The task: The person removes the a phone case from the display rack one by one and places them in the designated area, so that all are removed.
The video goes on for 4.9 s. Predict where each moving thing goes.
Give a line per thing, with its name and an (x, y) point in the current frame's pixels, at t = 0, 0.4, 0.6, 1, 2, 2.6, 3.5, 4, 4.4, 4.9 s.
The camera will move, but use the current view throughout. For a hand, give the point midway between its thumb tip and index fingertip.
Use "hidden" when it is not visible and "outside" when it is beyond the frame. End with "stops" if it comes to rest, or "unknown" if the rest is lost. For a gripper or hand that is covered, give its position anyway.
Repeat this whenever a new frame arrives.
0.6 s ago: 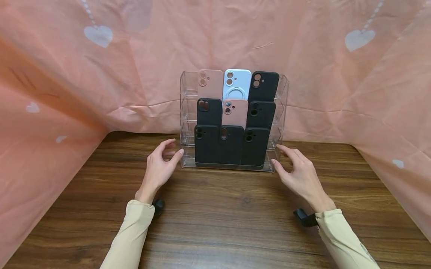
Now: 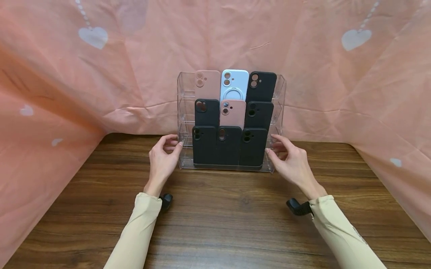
black phone case: (253, 147) (253, 147) (253, 147) (254, 148) (252, 149) (255, 143) (254, 158) (246, 171) (239, 178) (229, 184)
right hand: (273, 144) (270, 136) (269, 135) (269, 137) (267, 139) (271, 132) (273, 144) (264, 155) (255, 162) (243, 166)

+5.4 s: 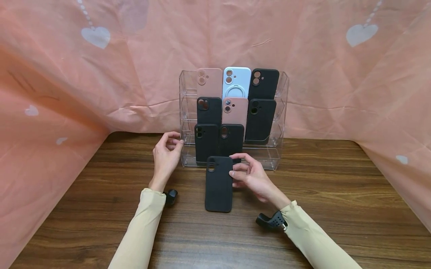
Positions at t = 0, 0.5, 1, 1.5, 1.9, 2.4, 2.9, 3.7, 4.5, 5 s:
black phone case: (219, 185) (210, 188) (206, 190) (204, 192) stops
right hand: (234, 165) (225, 169) (217, 174) (216, 177) (216, 178) (218, 177) (230, 168) (249, 143) (246, 131) (245, 134)

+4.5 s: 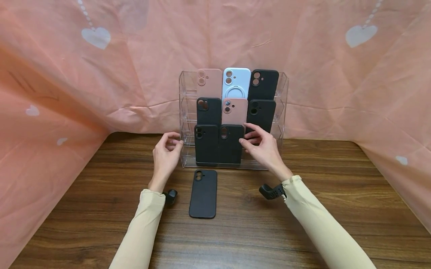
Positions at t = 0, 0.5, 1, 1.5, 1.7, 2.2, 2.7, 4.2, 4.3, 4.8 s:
black phone case: (231, 144) (231, 146) (232, 147) (232, 146) (232, 145) (235, 139) (236, 145) (236, 178) (236, 179) (233, 187)
right hand: (245, 132) (245, 135) (245, 137) (246, 138) (247, 136) (252, 129) (254, 133) (250, 163) (250, 164) (247, 169)

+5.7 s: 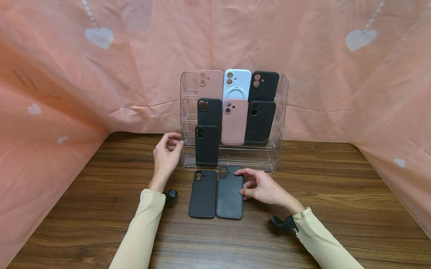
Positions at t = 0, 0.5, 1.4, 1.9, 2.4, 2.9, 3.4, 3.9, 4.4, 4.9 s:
right hand: (241, 184) (240, 187) (240, 189) (239, 191) (239, 190) (239, 184) (240, 169) (240, 155) (236, 145) (229, 138)

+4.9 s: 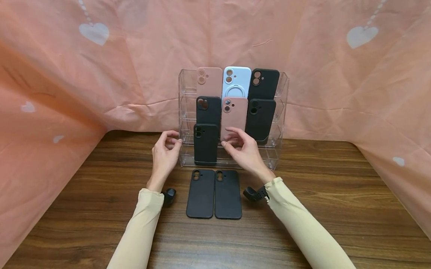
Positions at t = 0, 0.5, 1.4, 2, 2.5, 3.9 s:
black phone case: (205, 143) (206, 143) (205, 146) (205, 146) (208, 144) (227, 154)
right hand: (228, 137) (222, 132) (219, 134) (219, 138) (224, 135) (245, 142)

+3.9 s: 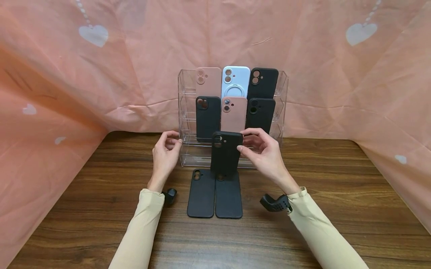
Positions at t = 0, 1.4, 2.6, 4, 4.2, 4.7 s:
black phone case: (226, 154) (244, 178) (257, 190) (254, 193) stops
right hand: (244, 141) (259, 159) (267, 171) (264, 180) stops

